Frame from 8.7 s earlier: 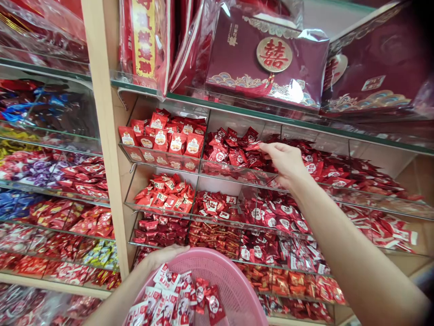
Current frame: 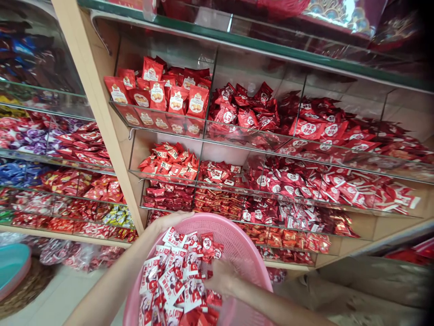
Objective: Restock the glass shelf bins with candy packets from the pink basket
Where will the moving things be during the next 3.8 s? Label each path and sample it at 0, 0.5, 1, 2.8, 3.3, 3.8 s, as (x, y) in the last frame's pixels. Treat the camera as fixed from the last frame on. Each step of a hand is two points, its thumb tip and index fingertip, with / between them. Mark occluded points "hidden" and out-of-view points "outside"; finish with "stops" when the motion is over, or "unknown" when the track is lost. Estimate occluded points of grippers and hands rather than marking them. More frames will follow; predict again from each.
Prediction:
pink plastic basket: (198, 279) (199, 278) (201, 278) (200, 256) (207, 246) hidden

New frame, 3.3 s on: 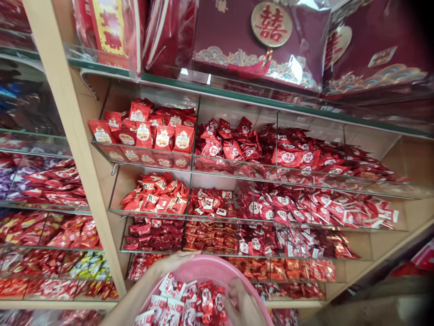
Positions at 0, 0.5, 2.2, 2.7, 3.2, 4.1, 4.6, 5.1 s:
pink plastic basket: (202, 299) hidden (204, 308) (198, 318) (196, 323) outside stops
small red candy packet: hidden hidden (212, 276) (210, 321) outside outside outside outside
right hand: (227, 296)/(227, 287) (247, 218)/(242, 213) (217, 262)/(217, 268) (211, 303)/(207, 314) (208, 315)/(205, 319) outside/(201, 309) outside/(203, 322) outside/(203, 306)

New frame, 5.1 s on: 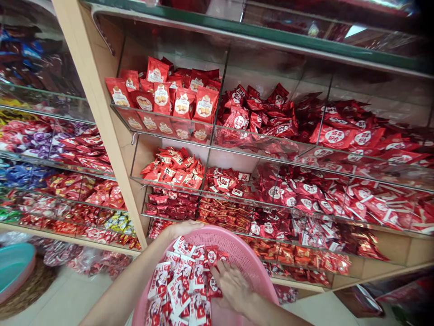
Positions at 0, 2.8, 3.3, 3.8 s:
pink plastic basket: (205, 286) (207, 281) (206, 273) (205, 265)
small red candy packet: hidden (214, 236) (212, 253) (212, 252)
right hand: (217, 302)/(211, 269) (220, 226)/(220, 230) (216, 242)/(213, 244) (217, 226)/(214, 227)

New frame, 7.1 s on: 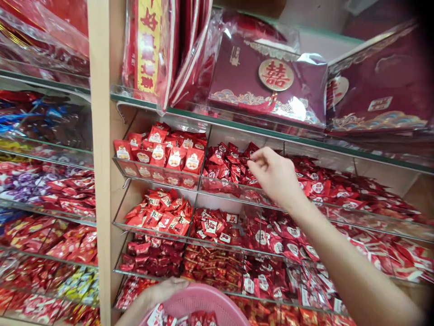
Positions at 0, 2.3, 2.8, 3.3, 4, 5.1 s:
pink plastic basket: (193, 311) outside (193, 321) (194, 313) outside outside
small red candy packet: hidden hidden hidden (242, 165) (244, 153) outside
left hand: (190, 285)/(197, 288) (189, 286)/(195, 287) (191, 284)/(198, 286) (190, 285)/(198, 286) (190, 297)/(198, 286) (189, 298)/(199, 287)
right hand: (247, 164)/(250, 164) (201, 320)/(203, 323) (243, 167)/(241, 169) (241, 166)/(240, 162) (256, 167)/(253, 168) (194, 304)/(190, 315)

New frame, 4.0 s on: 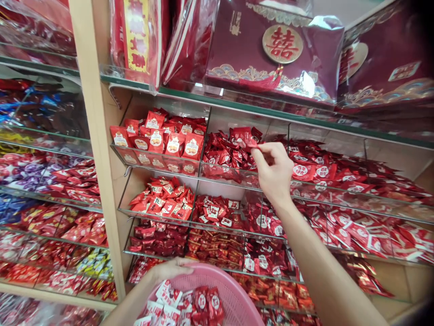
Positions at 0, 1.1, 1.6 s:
pink plastic basket: (197, 301) outside (192, 321)
small red candy packet: (244, 137) (200, 300) (195, 297)
right hand: (257, 151)/(254, 152) (198, 281)/(194, 290) (197, 265)/(194, 268)

